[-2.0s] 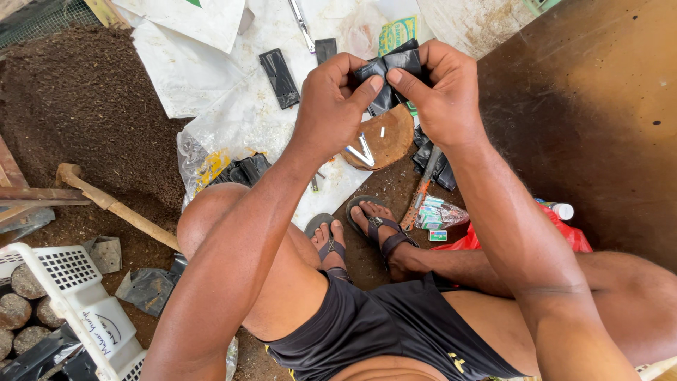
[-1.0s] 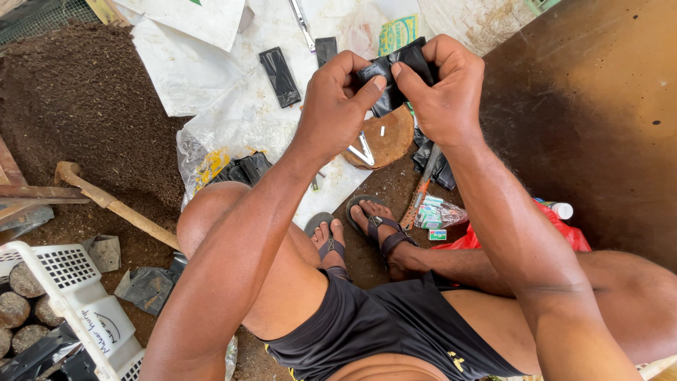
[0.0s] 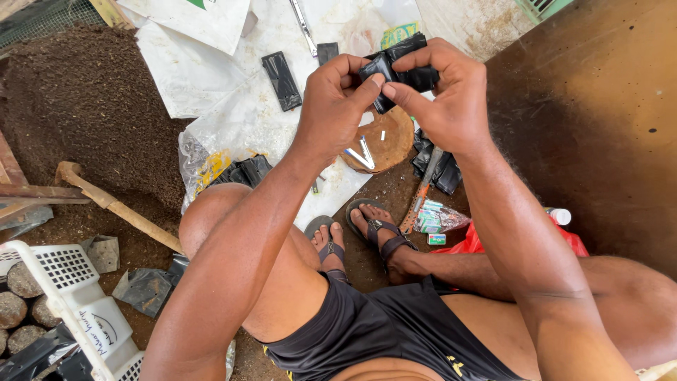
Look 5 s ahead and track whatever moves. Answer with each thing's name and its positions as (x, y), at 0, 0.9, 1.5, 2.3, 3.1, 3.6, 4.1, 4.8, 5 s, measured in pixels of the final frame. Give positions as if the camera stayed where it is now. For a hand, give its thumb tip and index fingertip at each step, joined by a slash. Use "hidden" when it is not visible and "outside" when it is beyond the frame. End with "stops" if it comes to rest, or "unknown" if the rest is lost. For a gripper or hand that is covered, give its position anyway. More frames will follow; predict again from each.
left hand: (379, 77)/(381, 76) (375, 76)/(380, 79) (385, 80)/(380, 82) (384, 86)/(378, 93) (388, 88)/(373, 89) (390, 94)/(380, 94) (391, 90)/(379, 90) (376, 88)/(364, 65) (378, 80)/(367, 67)
right hand: (389, 88)/(400, 72) (400, 69)/(402, 71) (402, 73)/(406, 76) (396, 75)/(411, 77) (396, 81)/(413, 78) (396, 81)/(403, 76) (399, 71)/(418, 79) (415, 67)/(402, 68) (388, 96)/(400, 78)

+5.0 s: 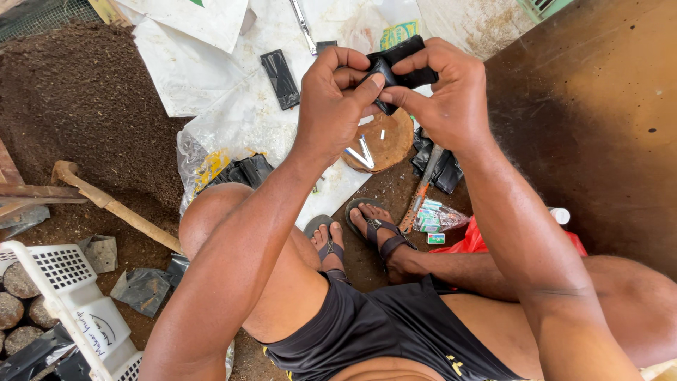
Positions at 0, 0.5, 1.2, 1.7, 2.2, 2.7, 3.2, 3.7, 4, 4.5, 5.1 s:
bunch of folded black plastic bags: (394, 70) (394, 67) (387, 63) (385, 66) (383, 64) (383, 58) (382, 60) (387, 56) (392, 63) stops
left hand: (378, 78)/(367, 65) (380, 83)/(372, 65) (386, 76)/(385, 84) (386, 81)/(375, 95) (385, 82)/(374, 94) (390, 69)/(392, 72) (386, 70)/(388, 73) (391, 67)/(393, 72) (391, 79)/(393, 70) stops
right hand: (388, 94)/(401, 76) (393, 101)/(403, 74) (396, 77)/(406, 68) (398, 73)/(406, 76) (399, 69)/(406, 74) (400, 69)/(405, 69) (400, 63)/(405, 71) (398, 87)/(409, 74) (407, 73)/(421, 82) (405, 70)/(416, 69) (426, 65)/(443, 27)

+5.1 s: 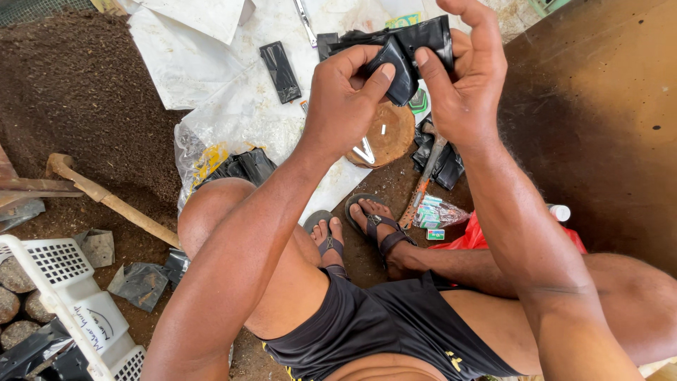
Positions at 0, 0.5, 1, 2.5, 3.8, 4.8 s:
right hand: (425, 57)/(442, 18) (412, 65)/(417, 61) (408, 86)/(420, 60) (413, 50)/(419, 51) (409, 58)/(421, 59) (408, 55)/(419, 61)

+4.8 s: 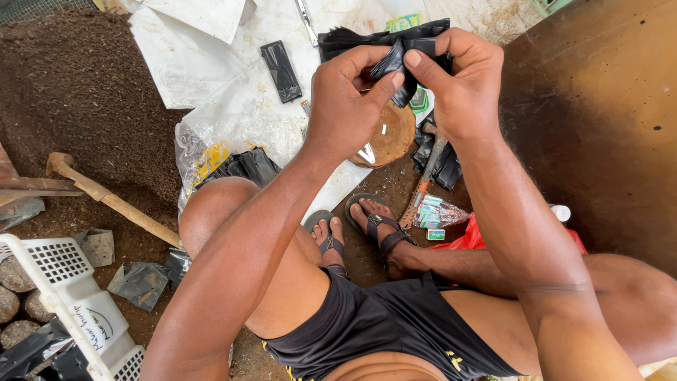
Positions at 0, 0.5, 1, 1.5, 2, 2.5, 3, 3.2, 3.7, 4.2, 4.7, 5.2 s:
bunch of folded black plastic bags: (392, 55) (395, 53) (391, 57) (395, 55) (393, 54) (398, 40) (457, 12) (469, 12) (482, 15) (492, 12) (518, 11) (547, 18)
left hand: (399, 77)/(398, 57) (398, 73)/(400, 45) (396, 66)/(399, 59) (402, 74)/(401, 56) (395, 68)/(396, 54) (414, 60)/(400, 52) (458, 28)/(442, 37) (469, 29)/(455, 35) (482, 38)/(466, 43) (485, 43)/(468, 49) (502, 37)/(492, 43) (536, 14)/(538, 0)
right hand: (410, 56)/(421, 62) (418, 42)/(427, 43) (401, 75)/(415, 59) (421, 56)/(420, 60) (402, 91)/(417, 59) (419, 43)/(423, 47) (485, 13)/(497, 29) (498, 14)/(507, 33) (502, 28)/(508, 10) (503, 12)/(518, 41) (532, 18)/(547, 17) (567, 13)/outside

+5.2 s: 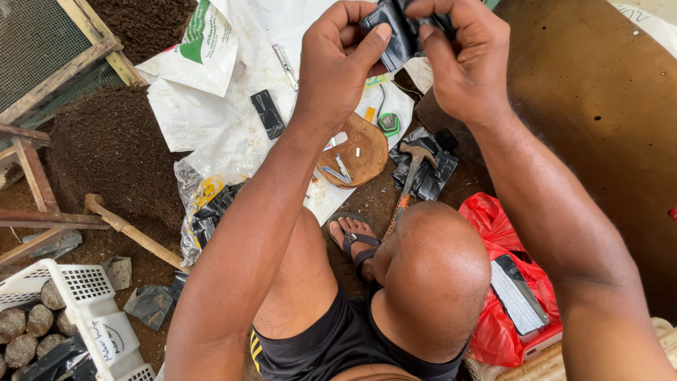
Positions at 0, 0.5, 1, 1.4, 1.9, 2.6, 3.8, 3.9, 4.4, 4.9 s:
bunch of folded black plastic bags: (400, 29) (400, 32) (395, 39) (389, 38) (391, 31) (390, 43) (394, 41) (395, 43) (400, 46) (397, 51)
left hand: (385, 27)/(387, 18) (385, 33)/(388, 25) (385, 47)/(386, 37) (378, 47)/(381, 36) (386, 52)/(374, 40) (380, 51)/(374, 54) (379, 52)/(379, 46) (379, 51)/(382, 45) (382, 65)/(387, 42) (378, 60)/(379, 31)
right hand: (423, 23)/(421, 6) (424, 31)/(415, 33) (405, 44)/(408, 48) (411, 36)/(400, 42) (402, 40)/(405, 44) (395, 49)/(406, 50) (408, 44)/(425, 20) (410, 40)/(414, 31) (398, 58)/(404, 53) (401, 60)/(406, 59)

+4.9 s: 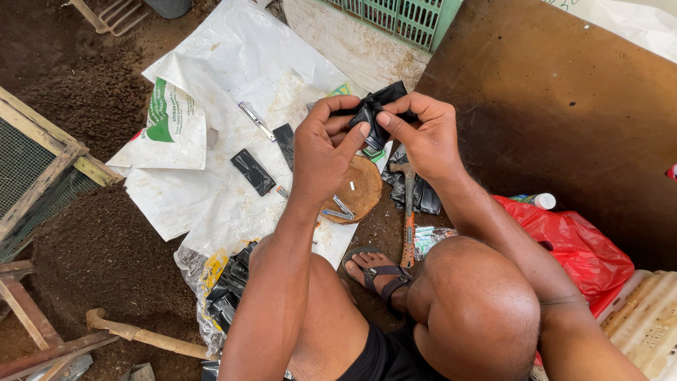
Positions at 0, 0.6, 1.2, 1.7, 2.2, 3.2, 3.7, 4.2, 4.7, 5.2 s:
left hand: (364, 126)/(356, 101) (361, 124)/(355, 104) (370, 126)/(365, 118) (367, 127)/(365, 116) (371, 132)/(366, 123) (378, 133)/(367, 132) (374, 134)/(365, 130) (375, 137)/(368, 130) (363, 128)/(349, 105) (365, 128)/(352, 106)
right hand: (380, 118)/(384, 115) (380, 120)/(384, 121) (382, 119)/(394, 122) (395, 115)/(403, 95) (385, 123)/(388, 122) (381, 129)/(389, 127) (384, 121)/(395, 126) (382, 122)/(395, 126) (392, 110)/(392, 105) (388, 120)/(389, 122)

